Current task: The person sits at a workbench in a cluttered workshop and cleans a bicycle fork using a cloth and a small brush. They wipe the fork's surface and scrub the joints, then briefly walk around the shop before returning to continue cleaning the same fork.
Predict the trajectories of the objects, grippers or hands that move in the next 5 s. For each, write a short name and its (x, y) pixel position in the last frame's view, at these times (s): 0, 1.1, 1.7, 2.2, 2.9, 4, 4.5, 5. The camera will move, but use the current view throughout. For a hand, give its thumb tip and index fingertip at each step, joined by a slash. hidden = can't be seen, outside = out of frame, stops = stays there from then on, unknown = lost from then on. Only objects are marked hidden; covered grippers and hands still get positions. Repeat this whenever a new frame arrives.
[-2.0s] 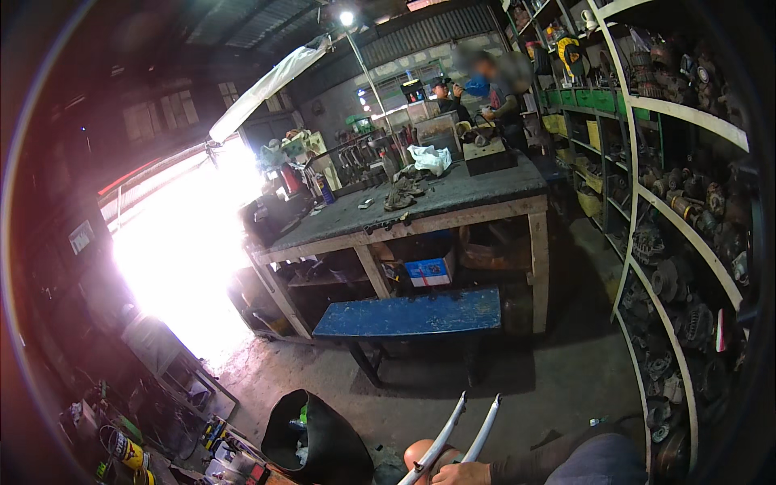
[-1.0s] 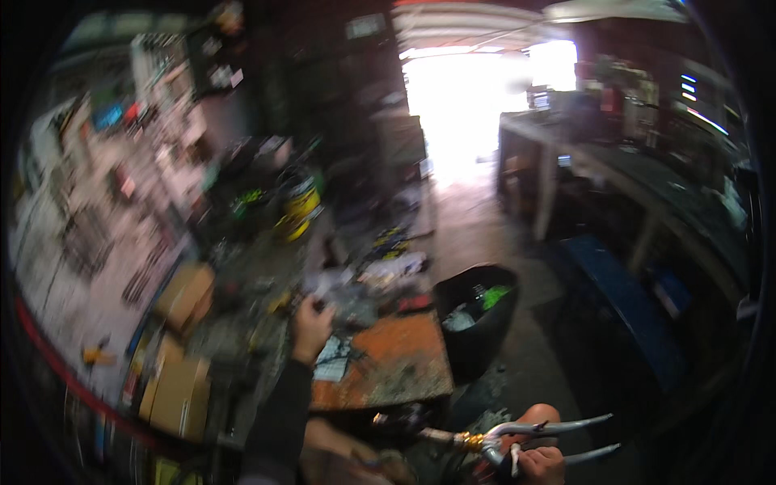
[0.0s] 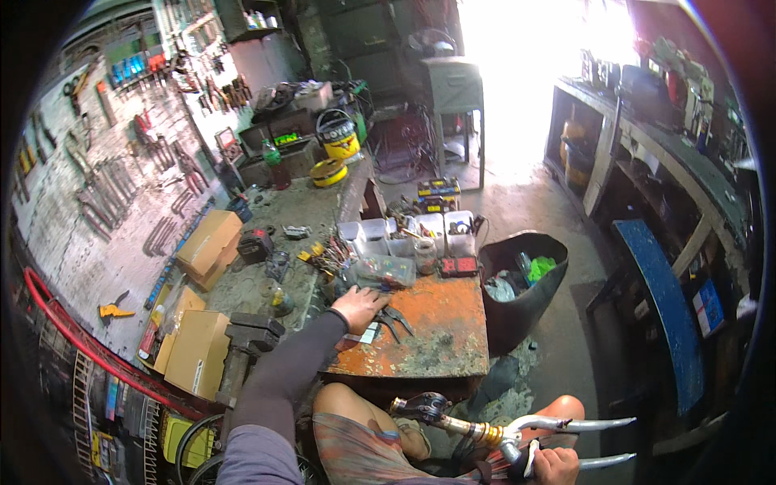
white printed card: (366, 332) (366, 332) (366, 332) (366, 332) (366, 332) (366, 332) (366, 332) (357, 316)
left hand: (367, 321)/(387, 297) (243, 294)/(230, 294) (283, 276)/(272, 266) (390, 298)/(394, 292) (386, 297)/(389, 295) (432, 213)/(432, 212) (377, 302)/(368, 294) (372, 330)/(363, 331)

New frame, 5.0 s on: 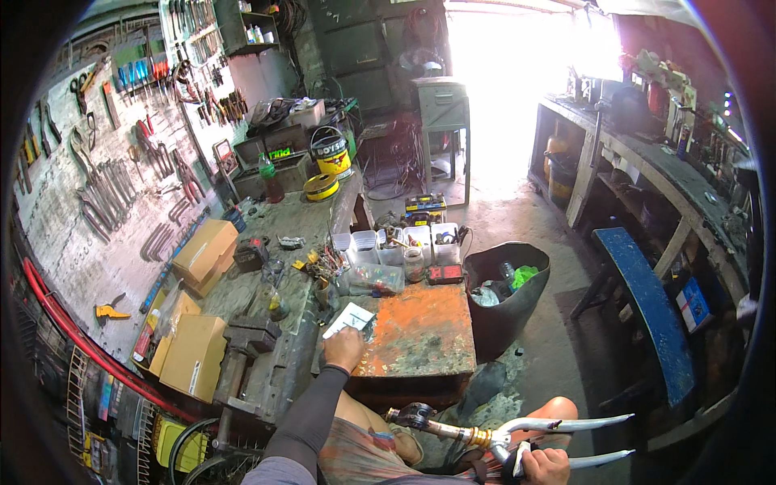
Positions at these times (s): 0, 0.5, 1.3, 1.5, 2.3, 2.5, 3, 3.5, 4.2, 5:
silver bicycle fork: (501, 438) (500, 439) (499, 439) (498, 441) (519, 424) (509, 383) (431, 349) stops
black and white cleaning cloth: (519, 460) (518, 460) (516, 461) (517, 461) (540, 446) (536, 403) (454, 356) (470, 326) (400, 326) (416, 382)
white printed card: (349, 320) (373, 328) (369, 325) (369, 325) (338, 329) (348, 337) (339, 332) stops
left hand: (363, 335)/(354, 337) (367, 337)/(365, 334) (382, 345)/(381, 341) (399, 344)/(400, 341) (357, 337)/(354, 327) (345, 322)/(348, 318) (358, 366)/(344, 340) (366, 374)/(354, 353) stops
right hand: (524, 468)/(526, 450) (522, 467)/(525, 447) (523, 468)/(525, 449) (524, 470)/(524, 452) (544, 458)/(545, 442) (544, 410)/(543, 399) (462, 356)/(455, 348) (472, 339)/(474, 315) (401, 321)/(409, 317) (422, 396)/(419, 382)

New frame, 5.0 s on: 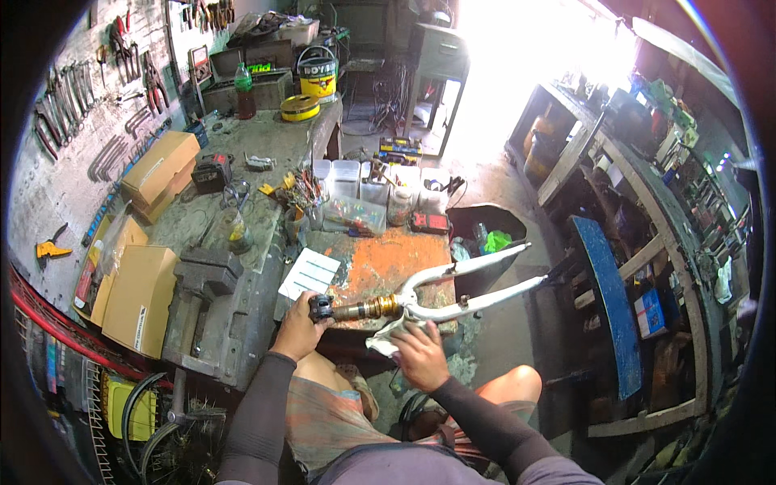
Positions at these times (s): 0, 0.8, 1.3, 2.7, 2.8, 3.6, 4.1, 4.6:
silver bicycle fork: (409, 303) (402, 308) (398, 305) (377, 300) (373, 303) (400, 301) stops
black and white cleaning cloth: (388, 338) (431, 310) (481, 333) (450, 277) (449, 274) (429, 254) (421, 314) (421, 375)
left hand: (329, 322)/(316, 297) (321, 323)/(312, 300) (319, 319)/(308, 293) (307, 315)/(298, 289) (304, 316)/(295, 291) (318, 314)/(306, 289) (324, 315)/(313, 288) (406, 393)/(408, 360)
right hand: (394, 354)/(391, 338) (423, 330)/(428, 312) (488, 336)/(488, 328) (468, 284)/(464, 272) (474, 282)/(471, 272) (428, 268)/(427, 264) (427, 342)/(419, 326) (451, 359)/(418, 358)

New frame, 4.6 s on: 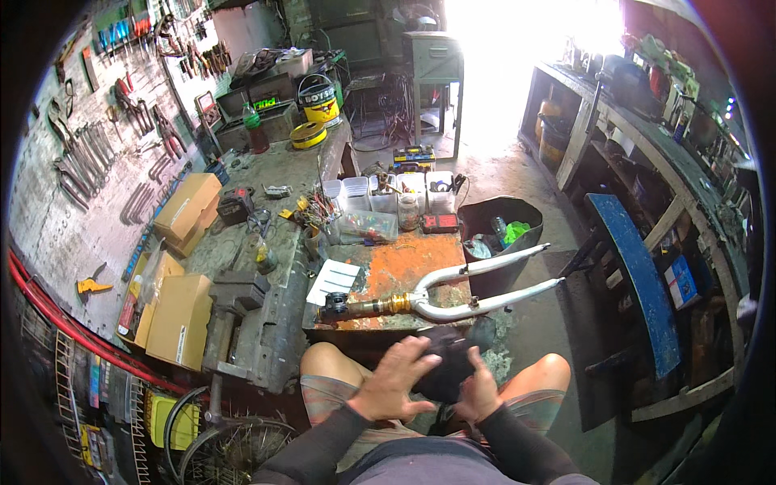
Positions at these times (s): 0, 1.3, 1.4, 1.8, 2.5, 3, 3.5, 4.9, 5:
black and white cleaning cloth: (446, 366) (525, 295) (563, 287) (496, 302) (477, 370) (445, 340) (446, 348) (360, 272) (360, 272)
left hand: (431, 385)/(430, 351) (450, 312)/(441, 293) (451, 313)/(441, 293) (446, 314)/(436, 291) (472, 357)/(473, 318) (437, 329)/(440, 337) (448, 345)/(439, 338) (459, 391)/(452, 357) (471, 397)/(469, 352)
right hand: (475, 349)/(443, 351) (503, 312)/(502, 291) (532, 301)/(534, 280) (494, 324)/(493, 297) (494, 352)/(477, 347) (472, 387)/(432, 369) (462, 383)/(449, 348) (455, 370)/(436, 374) (458, 352)/(433, 356)

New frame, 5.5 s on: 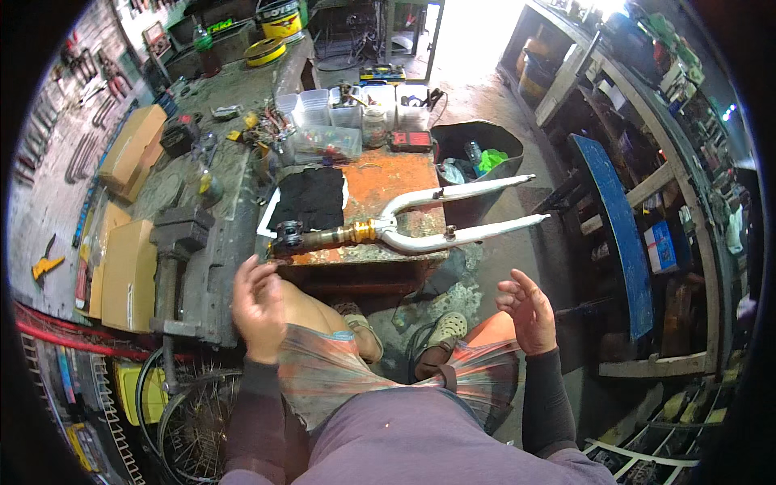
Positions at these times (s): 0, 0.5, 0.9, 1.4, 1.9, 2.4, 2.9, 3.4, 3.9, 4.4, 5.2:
left hand: (277, 280)/(258, 257) (397, 335)/(397, 320) (410, 341)/(410, 324) (343, 357)/(340, 342) (322, 357)/(317, 340) (304, 354)/(303, 344) (361, 284)/(355, 268) (469, 238)/(454, 230) (522, 203)/(503, 201) (548, 158)/(532, 159) (484, 110)/(474, 116)
right hand: (535, 288)/(508, 273) (436, 329)/(431, 323) (427, 336)/(427, 321) (435, 336)/(434, 325) (464, 366)/(460, 353) (474, 386)/(464, 362) (500, 392)/(495, 381) (548, 442)/(542, 444) (585, 357)/(576, 362) (611, 302)/(607, 307) (588, 166)/(585, 179)

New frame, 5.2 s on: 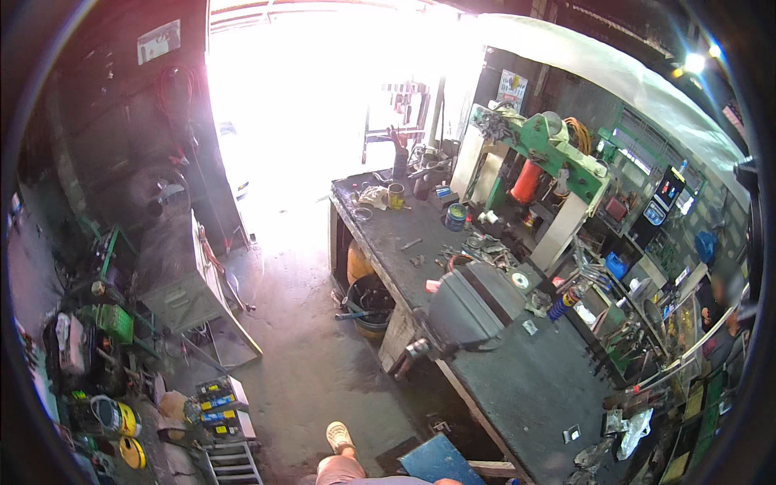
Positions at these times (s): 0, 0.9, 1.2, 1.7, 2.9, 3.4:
small brush: hidden (354, 199) (354, 199) (353, 200) (314, 164) (336, 161)
left hand: outside (248, 381)/(247, 379) (241, 304)/(239, 303) (251, 227)/(252, 227) (307, 166)/(307, 167) (317, 161)/(317, 163)
right hand: outside/(423, 484) (333, 329)/(336, 332) (334, 226)/(338, 229) (352, 213)/(356, 213) (313, 170)/(315, 174) (335, 168)/(336, 171)

